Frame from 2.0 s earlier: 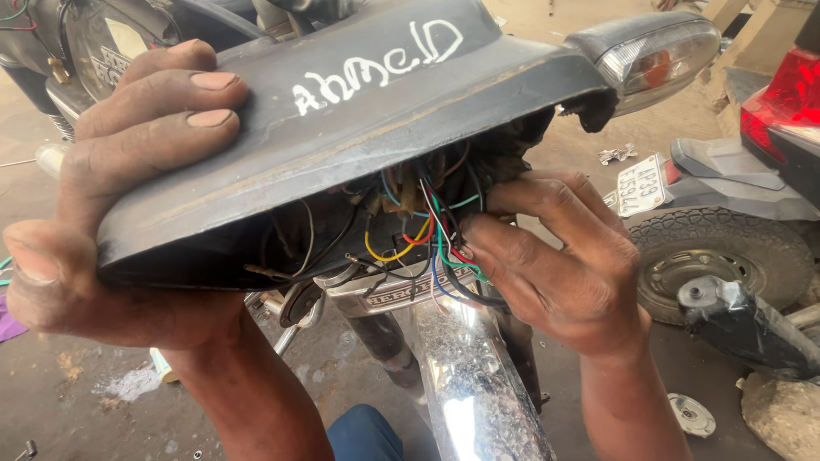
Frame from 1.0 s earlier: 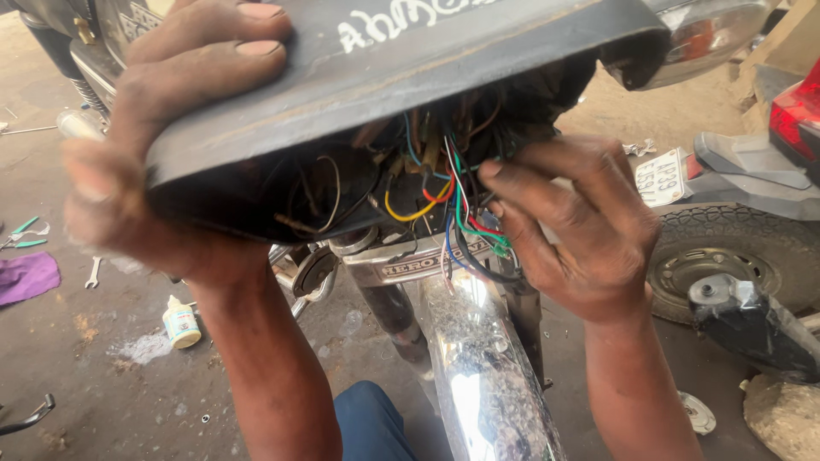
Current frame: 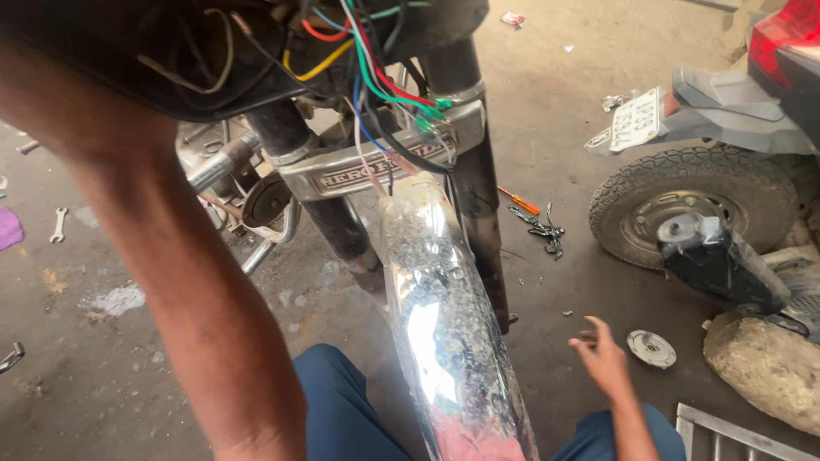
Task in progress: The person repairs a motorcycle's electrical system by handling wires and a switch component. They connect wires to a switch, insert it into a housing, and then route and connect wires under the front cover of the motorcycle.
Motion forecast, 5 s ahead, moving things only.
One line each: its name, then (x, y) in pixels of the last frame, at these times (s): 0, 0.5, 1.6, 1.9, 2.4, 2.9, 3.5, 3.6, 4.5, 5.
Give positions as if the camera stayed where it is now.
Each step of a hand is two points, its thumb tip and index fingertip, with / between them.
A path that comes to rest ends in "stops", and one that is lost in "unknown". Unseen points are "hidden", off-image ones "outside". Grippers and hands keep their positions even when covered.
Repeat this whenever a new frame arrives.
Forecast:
black headlight cover with white lettering: (243, 19) (232, 29) outside stops
bundle of coloured wires: (378, 77) (378, 77) (378, 77) (378, 77) (377, 40) (372, 43) (366, 47) (365, 48) (364, 52) (394, 51)
left hand: outside (27, 16)/(85, 2) (167, 181)/(147, 135) (264, 65)/outside (288, 35)/(273, 24) (326, 30)/outside (311, 30)/outside (306, 29)/(283, 1) (273, 54)/(241, 35) (304, 49)/(279, 22)
right hand: (566, 334)/(587, 307) (545, 369)/(552, 346) (579, 203)/(588, 162) (339, 87)/outside outside (401, 27)/outside (400, 28)/outside (398, 25)/outside (393, 20)/outside (471, 77)/(475, 14)

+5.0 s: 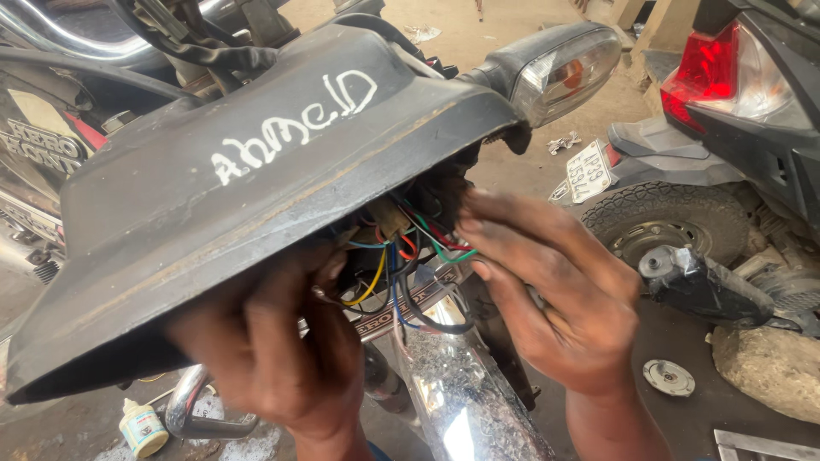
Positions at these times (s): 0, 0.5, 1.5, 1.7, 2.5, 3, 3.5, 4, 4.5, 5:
bundle of coloured wires: (410, 246) (426, 246) (443, 235) (419, 244) (367, 264) (371, 262) (375, 258) (366, 257) (379, 253) (422, 259)
left hand: (325, 254)/(306, 248) (373, 242)/(321, 230) (327, 266)/(332, 238) (319, 270)/(333, 237) (343, 248)/(329, 221) (351, 243)/(342, 220) (341, 245)/(328, 208) (340, 253)/(332, 206) (347, 256)/(337, 217) (351, 291)/(352, 245)
right hand: (481, 252)/(481, 219) (505, 249)/(515, 212) (627, 244)/(618, 215) (532, 230)/(535, 207) (393, 217)/(367, 205) (409, 230)/(368, 215) (393, 209)/(375, 183) (371, 210)/(352, 194) (404, 216)/(384, 202) (464, 249)/(480, 218)

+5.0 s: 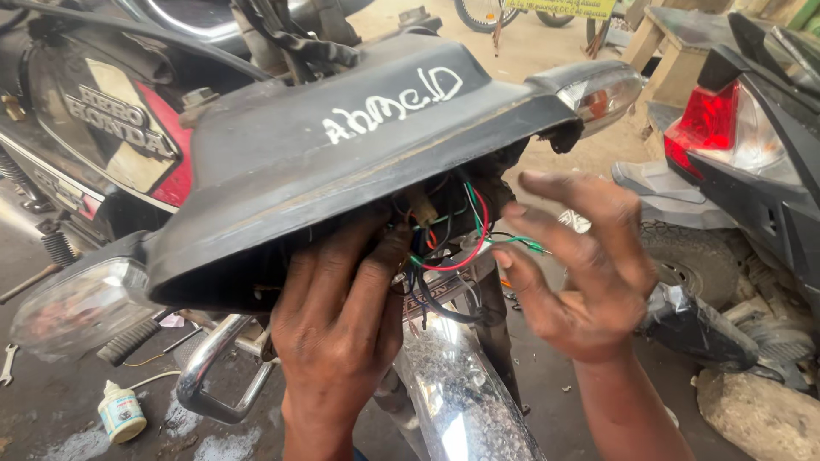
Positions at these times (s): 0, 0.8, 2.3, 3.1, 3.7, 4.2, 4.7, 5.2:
bundle of coloured wires: (461, 243) (452, 249) (467, 240) (446, 249) (447, 245) (436, 246) (444, 247) (458, 238)
left hand: (386, 272)/(397, 226) (368, 287)/(389, 243) (406, 276)/(391, 233) (353, 236)/(343, 215) (341, 238)/(320, 209) (331, 237)/(333, 220) (333, 236)/(325, 216) (331, 286)/(254, 249)
right hand: (494, 243)/(516, 212) (532, 263)/(543, 233) (598, 238)/(614, 223) (553, 264)/(577, 236) (528, 259)/(549, 224) (483, 261)/(501, 233) (519, 247)/(514, 231) (581, 268)/(575, 225)

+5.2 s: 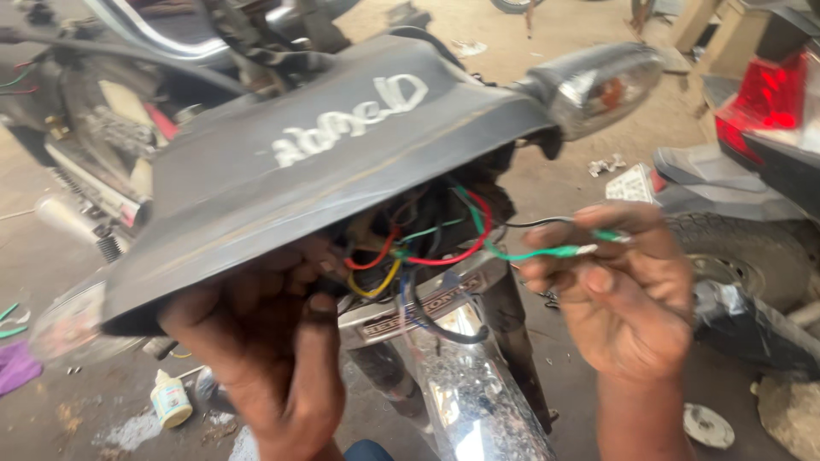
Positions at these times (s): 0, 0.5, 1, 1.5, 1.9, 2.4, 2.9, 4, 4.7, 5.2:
bundle of coloured wires: (455, 241) (462, 234) (455, 228) (409, 252) (418, 250) (420, 241) (421, 243) (422, 242) (419, 251) (420, 253)
left hand: (323, 294)/(238, 260) (357, 269)/(303, 231) (417, 302)/(433, 247) (276, 288)/(242, 261) (331, 244)/(312, 224) (326, 266)/(265, 222) (335, 270)/(299, 230) (314, 235)/(258, 219) (325, 231)/(303, 216) (349, 229)/(329, 206)
right hand: (595, 271)/(589, 223) (591, 252)/(645, 212) (552, 267)/(548, 252) (488, 234)/(500, 200) (491, 234)/(507, 196) (501, 227)/(519, 194) (503, 229)/(519, 197) (542, 233)/(572, 192) (473, 275)/(473, 277) (466, 275)/(468, 279)

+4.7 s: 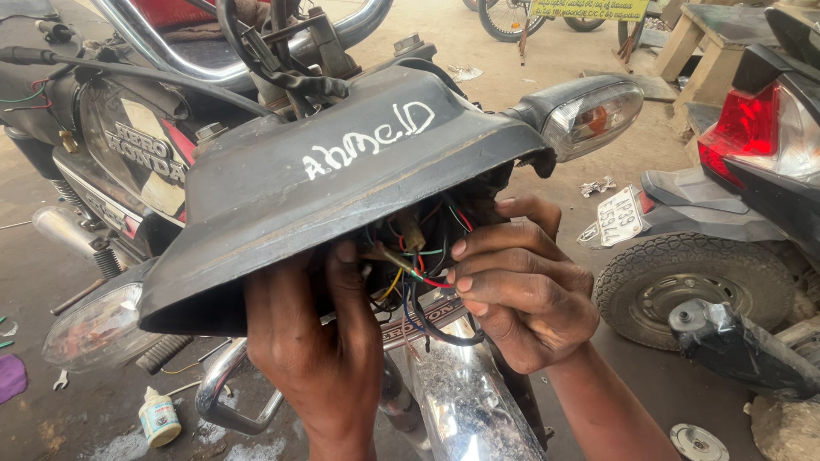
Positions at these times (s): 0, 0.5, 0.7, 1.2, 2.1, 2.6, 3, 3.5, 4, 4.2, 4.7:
bundle of coloured wires: (423, 262) (423, 265) (426, 263) (418, 263) (457, 248) (461, 251) (451, 256) (459, 254) stops
left hand: (334, 243)/(315, 229) (357, 242)/(339, 220) (409, 263)/(354, 228) (349, 242)/(327, 232) (345, 256)/(339, 245) (350, 243)/(341, 240) (337, 261)/(331, 256) (342, 256)/(336, 264) (358, 254)/(340, 260) (363, 261)/(342, 254) (392, 277)/(337, 234)
right hand: (473, 285)/(473, 287) (466, 286)/(468, 290) (462, 302)/(463, 302) (458, 304)/(456, 307) (589, 248)/(579, 226) (576, 288)/(580, 272) (523, 318)/(539, 314) (612, 343)/(551, 280) (544, 260)/(552, 242) (558, 254)/(566, 243) (566, 239)/(591, 195)

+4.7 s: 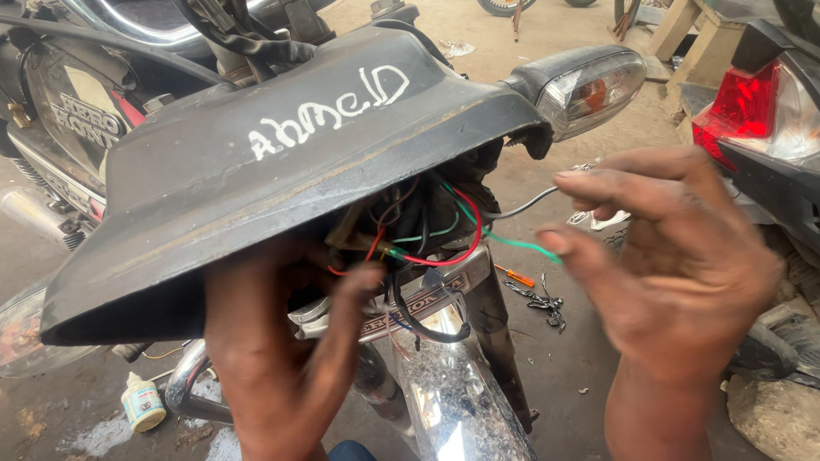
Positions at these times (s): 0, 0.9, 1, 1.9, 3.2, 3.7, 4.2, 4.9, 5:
bundle of coloured wires: (442, 237) (441, 243) (442, 241) (435, 248) (460, 224) (466, 221) (457, 218) (437, 223) (438, 228)
left hand: (368, 267)/(305, 220) (267, 312)/(211, 253) (272, 319)/(213, 247) (286, 280)/(287, 252) (362, 249)/(330, 237) (364, 264)/(348, 226) (358, 246)/(337, 218) (311, 242)/(309, 215) (315, 233)/(302, 211)
right hand: (559, 226)/(589, 177) (597, 256)/(645, 223) (592, 245)/(627, 205) (521, 312)/(485, 278) (490, 249)/(513, 238) (493, 243)/(511, 236) (489, 243)/(507, 235) (630, 232)/(633, 222) (607, 256)/(596, 254)

